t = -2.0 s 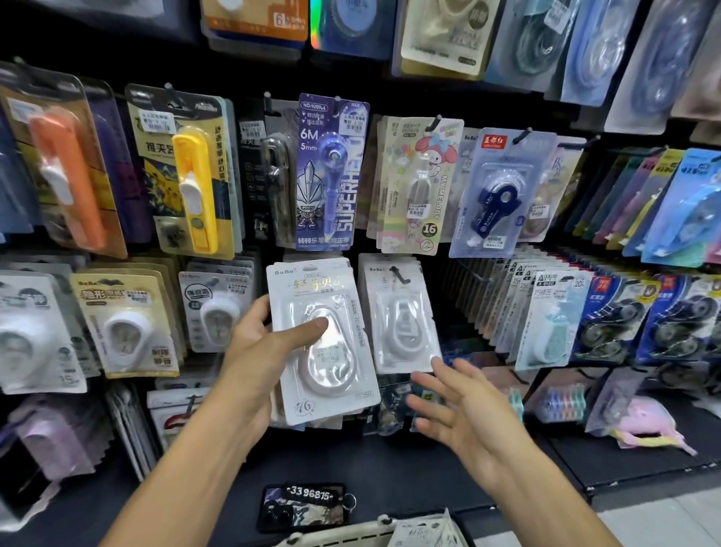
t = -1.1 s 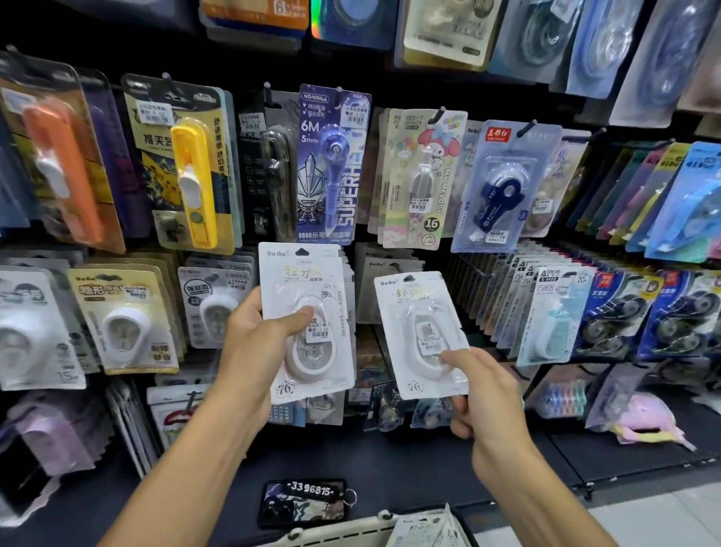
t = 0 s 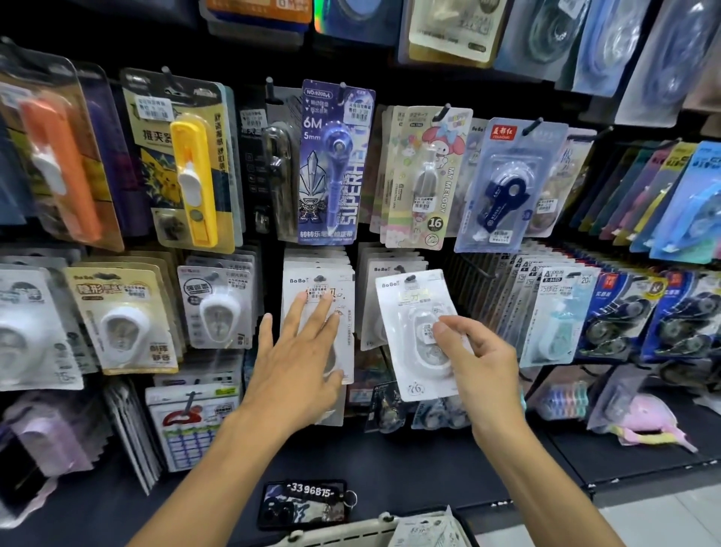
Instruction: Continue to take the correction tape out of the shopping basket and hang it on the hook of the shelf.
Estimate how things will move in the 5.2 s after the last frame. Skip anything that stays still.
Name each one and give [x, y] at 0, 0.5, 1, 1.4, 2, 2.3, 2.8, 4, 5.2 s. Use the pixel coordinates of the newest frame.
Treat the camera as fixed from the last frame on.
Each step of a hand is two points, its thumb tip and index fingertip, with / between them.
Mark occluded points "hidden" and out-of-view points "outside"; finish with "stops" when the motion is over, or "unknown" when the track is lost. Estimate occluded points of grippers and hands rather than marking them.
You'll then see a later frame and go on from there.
white correction tape pack: [422, 335] [383, 352] stops
left hand: [343, 363]/[334, 300] [327, 467]/[333, 402] outside outside outside outside outside outside outside
right hand: [436, 322]/[436, 316] [387, 521]/[378, 508] outside outside outside outside outside outside outside

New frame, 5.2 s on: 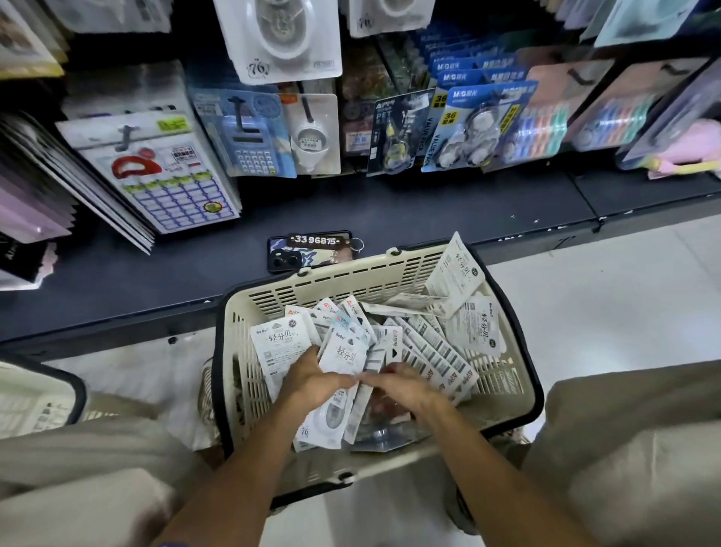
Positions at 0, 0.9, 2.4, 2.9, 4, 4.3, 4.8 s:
blue 30m correction tape pack: [349, 330] [316, 335] [322, 329] [236, 261] outside outside outside
white correction tape pack: hidden hidden hidden [289, 392] hidden outside outside
white correction tape pack: [335, 389] [295, 432] [273, 440] [165, 412] outside outside outside
peach correction tape pack: hidden [330, 395] [307, 412] [220, 363] hidden hidden hidden
left hand: [356, 380]/[333, 358] [344, 377]/[319, 347] [330, 388]/[314, 341] [250, 340]/[224, 294] outside outside outside
right hand: [360, 380]/[368, 383] [378, 426]/[401, 417] [353, 450]/[357, 439] [296, 403]/[304, 401] outside outside outside

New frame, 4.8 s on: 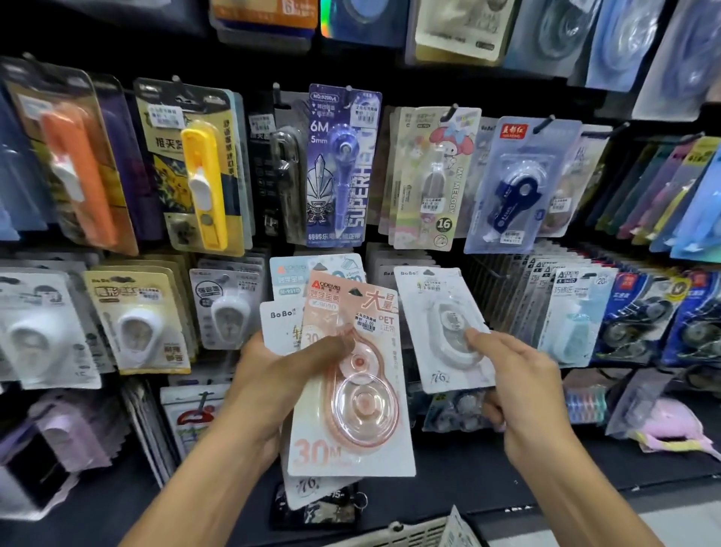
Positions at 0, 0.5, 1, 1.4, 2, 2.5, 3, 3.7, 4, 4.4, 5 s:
blue 30m correction tape pack: [304, 274] [304, 271] [310, 280] [352, 276] [350, 279] [319, 331] [328, 334] [485, 326] [513, 334] [491, 314] [461, 285]
white correction tape pack: [444, 329] [445, 337] [444, 306] [444, 306] [444, 306] [444, 306] hidden hidden hidden hidden hidden
white correction tape pack: [288, 400] [296, 387] [340, 417] [368, 396] [369, 396] [404, 359] [437, 338] [425, 316] [425, 316] hidden hidden
white correction tape pack: hidden hidden hidden hidden hidden hidden hidden [354, 344] [360, 346] [391, 349] [412, 321]
peach correction tape pack: [351, 376] [368, 369] [406, 358] [535, 338] [481, 282] [481, 282] [481, 282] [481, 282] [481, 282] hidden hidden
left hand: [350, 355]/[338, 321] [363, 357]/[338, 312] [379, 343]/[370, 321] [386, 358]/[366, 323] [388, 355]/[366, 323] [380, 348]/[360, 318] [359, 349]/[336, 313] [366, 335]/[360, 313] [372, 337]/[367, 314] [403, 340]/[396, 324] [362, 374]/[350, 314]
right hand: [465, 333]/[459, 331] [461, 340]/[455, 338] [406, 378]/[404, 366] [531, 341]/[533, 343] [494, 350]/[514, 340] [411, 371]/[402, 364] [444, 343]/[451, 339] [503, 339]/[504, 335] [543, 346]/[547, 337] [406, 395]/[409, 369] [420, 341]/[433, 323]

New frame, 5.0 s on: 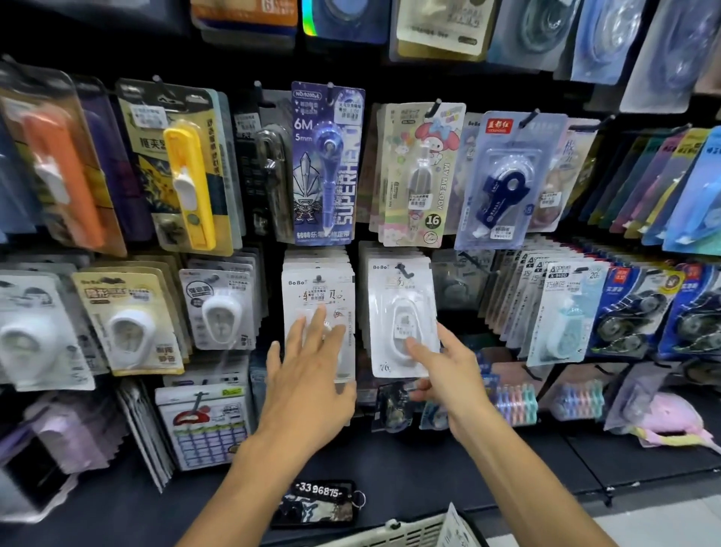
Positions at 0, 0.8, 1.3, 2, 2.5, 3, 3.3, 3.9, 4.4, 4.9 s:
white correction tape pack: [402, 318] [387, 291] [381, 278] stops
green correction tape pack: hidden hidden hidden hidden outside outside [429, 473] [399, 525] [412, 507] [505, 311]
pink correction tape pack: hidden hidden hidden hidden hidden hidden [379, 505] outside outside [396, 413]
blue 30m correction tape pack: hidden hidden hidden hidden hidden hidden hidden outside outside [342, 378]
left hand: [352, 371]/[339, 311] [311, 381]/[327, 330] [308, 407]/[322, 363] outside outside outside [429, 524]/[408, 462] [377, 536]/[373, 505] [377, 499]/[387, 524] [379, 424]/[377, 370]
right hand: [410, 337]/[423, 319] [386, 340]/[387, 297] [380, 385]/[380, 351] outside outside outside [461, 422]/[475, 472] [401, 539]/[393, 533] [404, 536]/[395, 520] [495, 350]/[487, 345]

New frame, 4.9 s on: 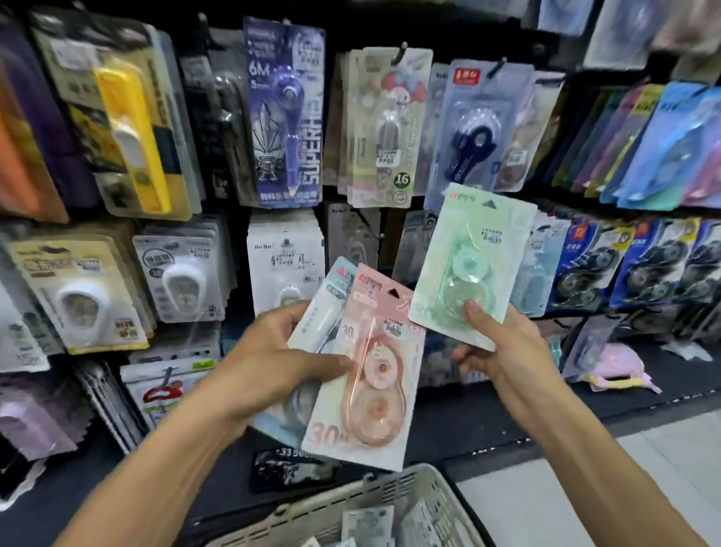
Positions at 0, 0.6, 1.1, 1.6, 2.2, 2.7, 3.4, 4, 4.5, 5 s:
green correction tape pack: [473, 266] [486, 281] [460, 267] [429, 250] hidden hidden hidden hidden hidden hidden
pink correction tape pack: [370, 368] [374, 295] [422, 297] [478, 287] [405, 251] hidden hidden hidden hidden hidden
blue 30m correction tape pack: [315, 338] [308, 300] [355, 303] [362, 294] [452, 285] [434, 263] stops
light teal correction tape pack: hidden hidden hidden hidden hidden hidden hidden hidden outside [361, 521]
left hand: [353, 378]/[350, 328] [347, 310]/[337, 268] [393, 298]/[375, 270] [377, 290]/[365, 265] [366, 294]/[352, 262] [359, 374]/[351, 343] outside outside outside/[361, 542] outside/[376, 474]
right hand: [464, 304]/[457, 300] [510, 296]/[509, 303] [438, 314]/[437, 311] [496, 296]/[492, 299] [473, 303]/[485, 290] [446, 383]/[446, 371] outside outside [377, 519]/[379, 526] [410, 493]/[403, 492]

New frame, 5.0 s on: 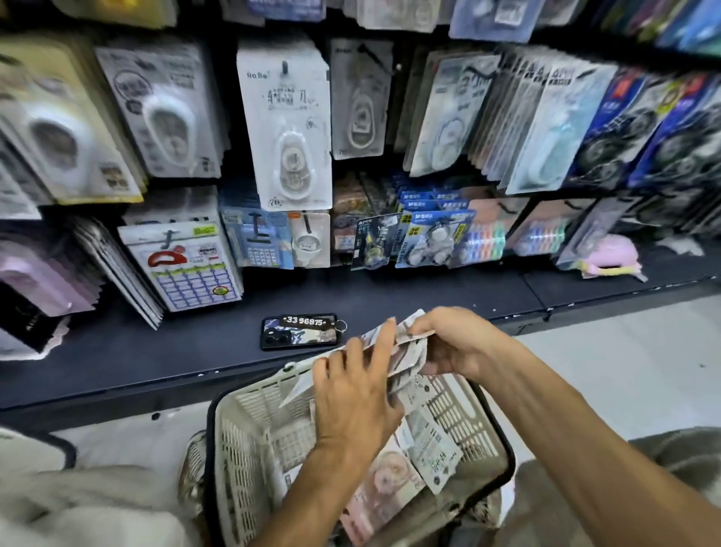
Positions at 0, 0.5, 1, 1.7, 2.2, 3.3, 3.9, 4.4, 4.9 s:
light teal correction tape pack: [366, 359] [354, 293] [505, 133] [481, 122] hidden hidden hidden hidden hidden
purple correction tape pack: hidden [280, 273] [378, 149] [409, 132] [508, 126] [475, 77] hidden hidden hidden
pink correction tape pack: hidden [342, 361] [337, 196] [371, 174] [392, 129] [419, 126] [464, 80] stops
pink correction tape pack: hidden [376, 389] [347, 260] [386, 241] [381, 242] [388, 234] [362, 154] [490, 136] [509, 138]
left hand: [399, 408]/[381, 322] [377, 312]/[346, 278] [390, 165]/[357, 122] [414, 139]/[386, 114] [407, 154]/[385, 121] [426, 167]/[403, 124] [373, 106]/[359, 95] [340, 147]/[319, 111] [343, 167]/[320, 111]
right hand: [411, 339]/[405, 336] [382, 325]/[384, 286] [513, 147]/[501, 159] [511, 153]/[517, 144] [535, 136]/[539, 147] [459, 160]/[451, 163] [499, 161]/[535, 146] [505, 152]/[526, 136] [530, 158]/[537, 151]

